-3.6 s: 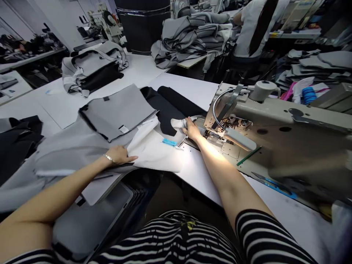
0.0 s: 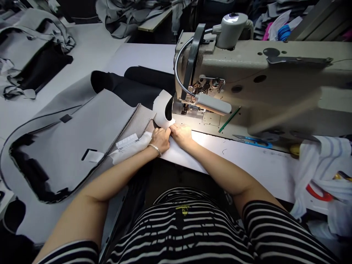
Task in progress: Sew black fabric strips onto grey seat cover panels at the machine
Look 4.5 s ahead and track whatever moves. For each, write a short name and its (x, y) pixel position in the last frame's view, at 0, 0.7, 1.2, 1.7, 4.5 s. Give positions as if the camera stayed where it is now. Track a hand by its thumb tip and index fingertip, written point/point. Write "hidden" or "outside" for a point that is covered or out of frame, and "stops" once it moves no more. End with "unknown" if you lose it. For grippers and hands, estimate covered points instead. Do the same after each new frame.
grey and black fabric seat cover: (91, 139) (87, 130) (88, 125) (97, 129) (110, 133)
left hand: (166, 139)/(168, 136) (158, 126)/(161, 120) (157, 121)/(159, 121) (167, 125)/(170, 125) (185, 116)/(185, 118)
right hand: (171, 129)/(171, 132) (173, 129)/(171, 131) (158, 129)/(154, 113) unknown

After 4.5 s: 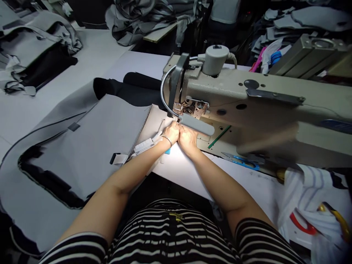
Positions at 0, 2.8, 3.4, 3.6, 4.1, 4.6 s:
grey and black fabric seat cover: (99, 139) (75, 121) (85, 111) (91, 113) (94, 113) (101, 122)
left hand: (177, 128)/(177, 129) (166, 125)/(168, 126) (166, 116)/(167, 117) (167, 124)/(164, 126) (169, 122)/(169, 124) (170, 133)/(170, 135)
right hand: (178, 131)/(178, 129) (124, 231)/(123, 215) (138, 218)/(135, 212) (160, 192)/(152, 196) (164, 139)/(159, 138) (165, 153)/(160, 153)

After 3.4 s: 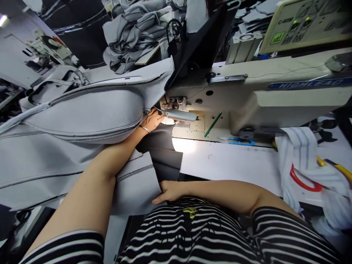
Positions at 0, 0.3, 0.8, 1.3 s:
grey and black fabric seat cover: (99, 125) (103, 126) (105, 127) (112, 133)
left hand: (162, 118)/(163, 119) (164, 125)/(162, 128) (166, 123)/(166, 125) (169, 132)/(170, 135)
right hand: (153, 205)/(150, 203) (168, 181)/(162, 186) (164, 138)/(160, 138) (167, 149)/(163, 149)

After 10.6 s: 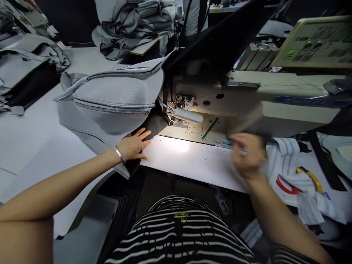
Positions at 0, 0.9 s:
grey and black fabric seat cover: (121, 103) (110, 132)
left hand: (144, 153)/(151, 143) (138, 215)/(117, 223)
right hand: (240, 143)/(233, 134) (154, 168)/(150, 160)

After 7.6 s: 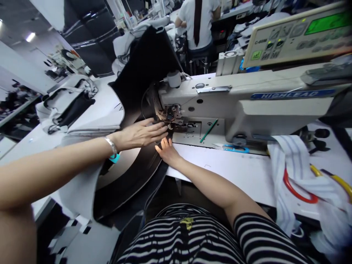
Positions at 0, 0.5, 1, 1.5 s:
grey and black fabric seat cover: (121, 139) (125, 150) (127, 138) (122, 139)
left hand: (152, 133)/(162, 137) (173, 126)/(182, 116) (164, 148)/(163, 148) (168, 130)/(172, 129)

